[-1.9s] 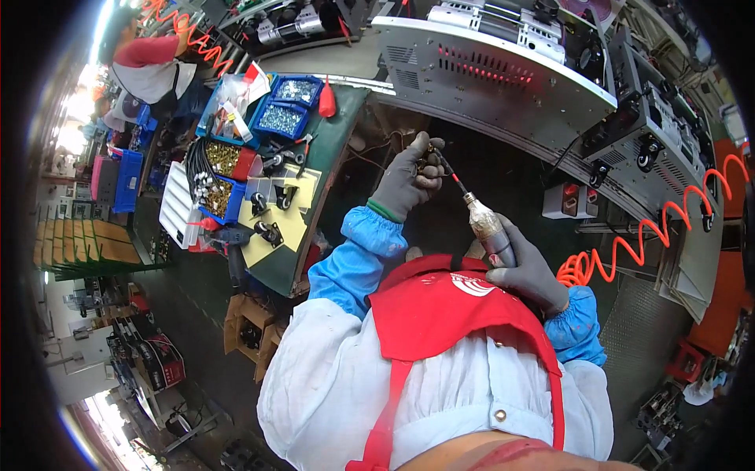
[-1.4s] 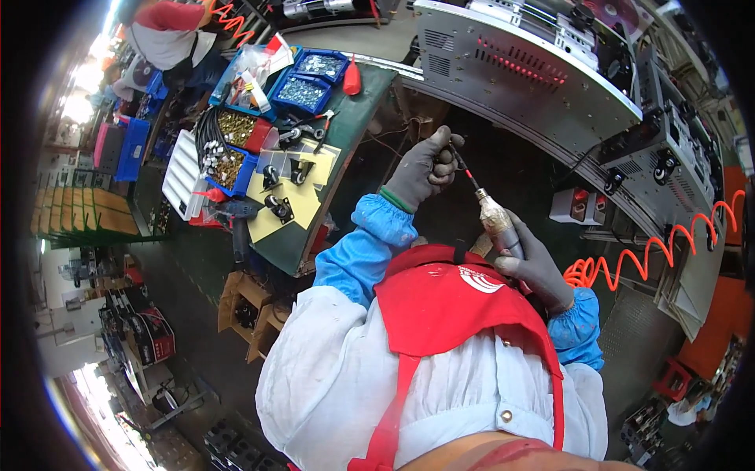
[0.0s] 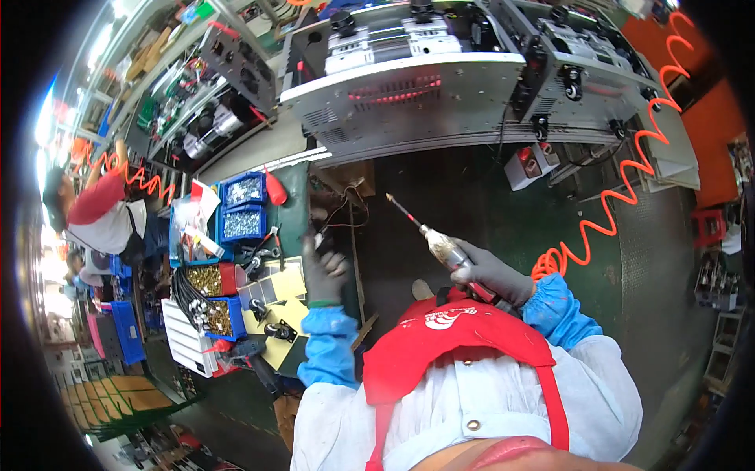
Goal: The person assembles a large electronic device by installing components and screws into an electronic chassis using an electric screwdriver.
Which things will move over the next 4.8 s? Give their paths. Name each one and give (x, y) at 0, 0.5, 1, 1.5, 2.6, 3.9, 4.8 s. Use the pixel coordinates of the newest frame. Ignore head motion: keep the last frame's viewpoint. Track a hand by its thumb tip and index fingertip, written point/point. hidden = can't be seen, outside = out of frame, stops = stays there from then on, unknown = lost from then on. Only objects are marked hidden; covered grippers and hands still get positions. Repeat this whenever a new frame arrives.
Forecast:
powered screwdriver with orange coiled hose: (449, 254) (523, 213) (533, 168) (525, 152) (529, 147) (515, 225) (509, 177)
black swivel caster wheel: (322, 241) (478, 125) (507, 94) (503, 83) stops
left hand: (304, 241)/(319, 240) (460, 128)/(473, 144) (495, 94)/(499, 108) (496, 85)/(497, 98) (487, 88)/(490, 100) (448, 143)/(459, 151) (476, 120)/(486, 128)
right hand: (458, 281)/(443, 251) (525, 238)/(518, 198) (534, 179)/(527, 156) (526, 159)/(517, 147) (526, 154)/(520, 142) (518, 252)/(507, 215) (506, 196)/(501, 167)

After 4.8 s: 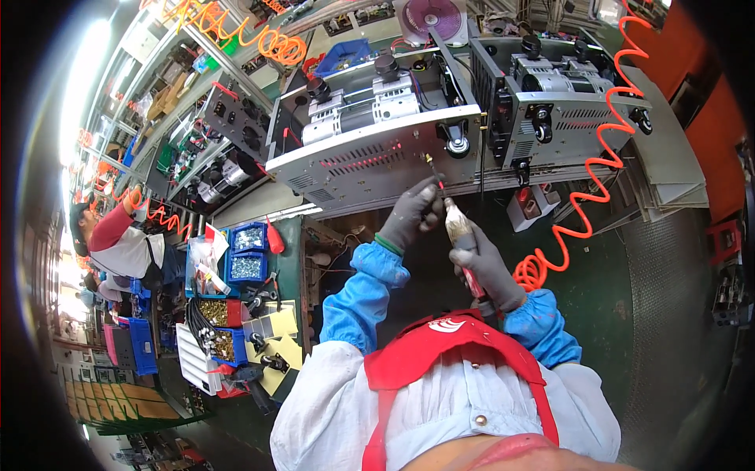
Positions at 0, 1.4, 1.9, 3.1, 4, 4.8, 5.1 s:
powered screwdriver with orange coiled hose: (461, 235) (441, 268) (414, 294) (373, 313) (423, 297) (482, 238) (481, 235)
black swivel caster wheel: (254, 305) (254, 305) (254, 305) (256, 308) (361, 258) (455, 190) (456, 187)
left hand: (429, 182)/(445, 186) (359, 212)/(381, 215) (345, 246)/(355, 241) (272, 298)/(266, 301) (370, 254)/(378, 257) (465, 198)/(461, 195) (465, 197)/(461, 194)
right hand: (453, 255)/(457, 225) (445, 297)/(439, 263) (419, 320)/(411, 284) (373, 316)/(380, 312) (425, 318)/(417, 290) (476, 248)/(480, 231) (474, 245)/(480, 228)

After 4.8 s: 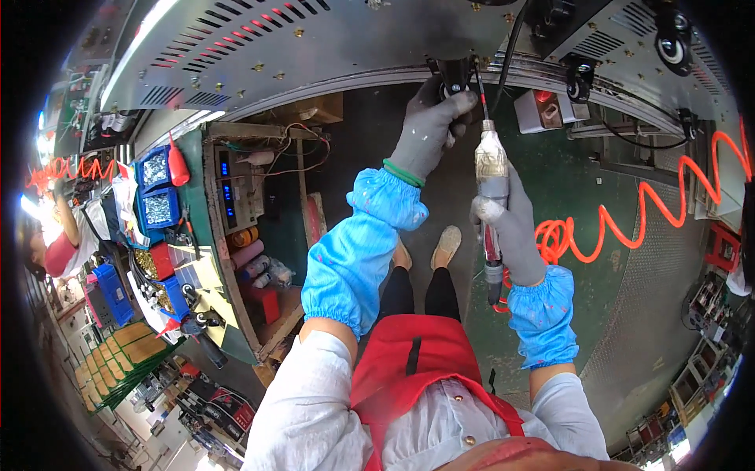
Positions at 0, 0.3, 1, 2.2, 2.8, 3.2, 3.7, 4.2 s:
powered screwdriver with orange coiled hose: (492, 179) (490, 167) (492, 170) (463, 270) (457, 237) (454, 164) (451, 161) (449, 225)
left hand: (471, 95)/(463, 87) (471, 92)/(464, 84) (468, 87)/(456, 71) (395, 167)/(407, 159) (403, 151)/(414, 140) (454, 154)/(462, 158) (451, 148)/(461, 159) (381, 158)/(400, 143)
right hand: (479, 200)/(489, 159) (474, 187)/(489, 150) (471, 185)/(487, 150) (450, 305)/(461, 249) (450, 264)/(448, 226) (437, 185)/(450, 153) (434, 179)/(453, 148) (438, 254)/(451, 209)

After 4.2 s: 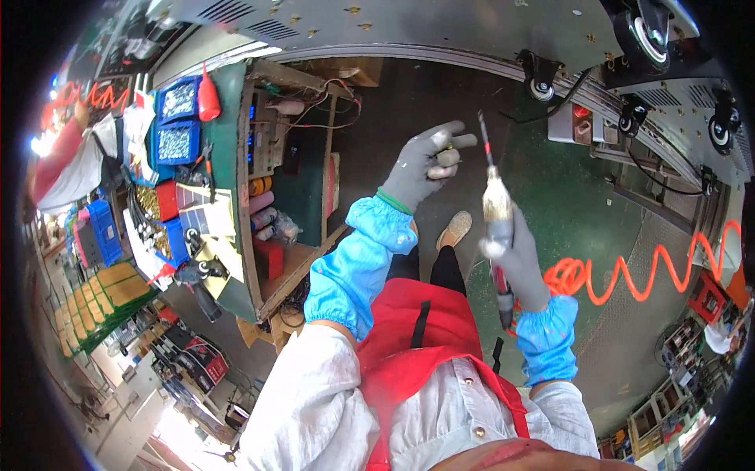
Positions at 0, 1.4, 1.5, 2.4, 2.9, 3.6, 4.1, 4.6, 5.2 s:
powered screwdriver with orange coiled hose: (498, 214) (310, 303) (301, 301) (284, 284) (314, 285) (240, 271) (248, 213) (239, 129) (233, 129)
black swivel caster wheel: (214, 268) (214, 268) (214, 268) (214, 268) (209, 269) (156, 175) (167, 123) (201, 12) (204, 6)
left hand: (445, 135)/(461, 125) (242, 216)/(254, 211) (236, 218)/(249, 212) (223, 256)/(221, 250) (221, 265)/(218, 270) (174, 155)/(189, 151) (196, 102)/(216, 117) outside/(244, 20) outside/(249, 23)
right hand: (486, 240)/(499, 200) (317, 325)/(320, 304) (308, 324)/(312, 302) (278, 314)/(290, 269) (301, 312)/(317, 267) (232, 314)/(249, 242) (229, 253)/(259, 191) (211, 146)/(247, 113) (213, 150)/(242, 128)

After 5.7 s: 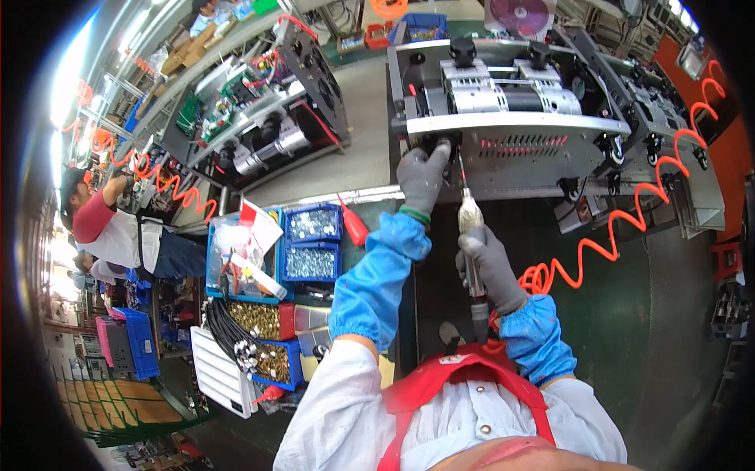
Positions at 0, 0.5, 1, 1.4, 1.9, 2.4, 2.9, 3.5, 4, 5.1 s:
powered screwdriver with orange coiled hose: (472, 227) (481, 265) (464, 307) (473, 307) (468, 303) (451, 235) (444, 235) (463, 312) (456, 338) (454, 346)
black swivel caster wheel: (440, 147) (445, 162) stops
black swivel caster wheel: (321, 352) (321, 352) (321, 352) (321, 352) (321, 352) (321, 352) (321, 352) (321, 352) (321, 352) (345, 376)
left hand: (447, 148)/(438, 169) (419, 183)/(427, 180) (424, 218)/(427, 226) (428, 219)/(435, 230) (417, 216)/(426, 218) (446, 215)/(453, 230) (438, 209)/(449, 223) (383, 245)/(399, 245) (374, 273)/(391, 282) (350, 365)/(345, 361)
right hand: (463, 239)/(463, 234) (471, 280)/(473, 264) (456, 335)/(459, 305) (463, 336)/(467, 298) (473, 318)/(459, 309) (439, 248)/(443, 226) (431, 237)/(433, 230) (458, 343)/(458, 304) (459, 373)/(453, 328) (468, 351)/(463, 352)

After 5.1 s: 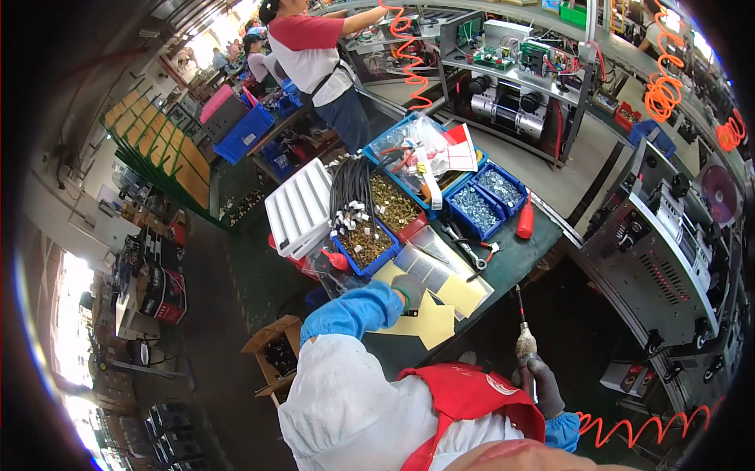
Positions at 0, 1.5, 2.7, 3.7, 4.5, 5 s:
powered screwdriver with orange coiled hose: (526, 353) (571, 322) (570, 315) (537, 345) (508, 334) (514, 334)
black swivel caster wheel: (407, 303) (584, 278) (592, 274) (590, 264) stops
left hand: (416, 300)/(414, 294) (579, 270)/(583, 274) (592, 268)/(594, 271) (470, 225)/(466, 222) (432, 226)/(438, 224) (504, 259)/(508, 265)
right hand: (534, 364)/(523, 364) (565, 323)/(567, 317) (561, 312)/(567, 311) (529, 352)/(532, 346) (500, 351)/(504, 335) (503, 354)/(511, 328)

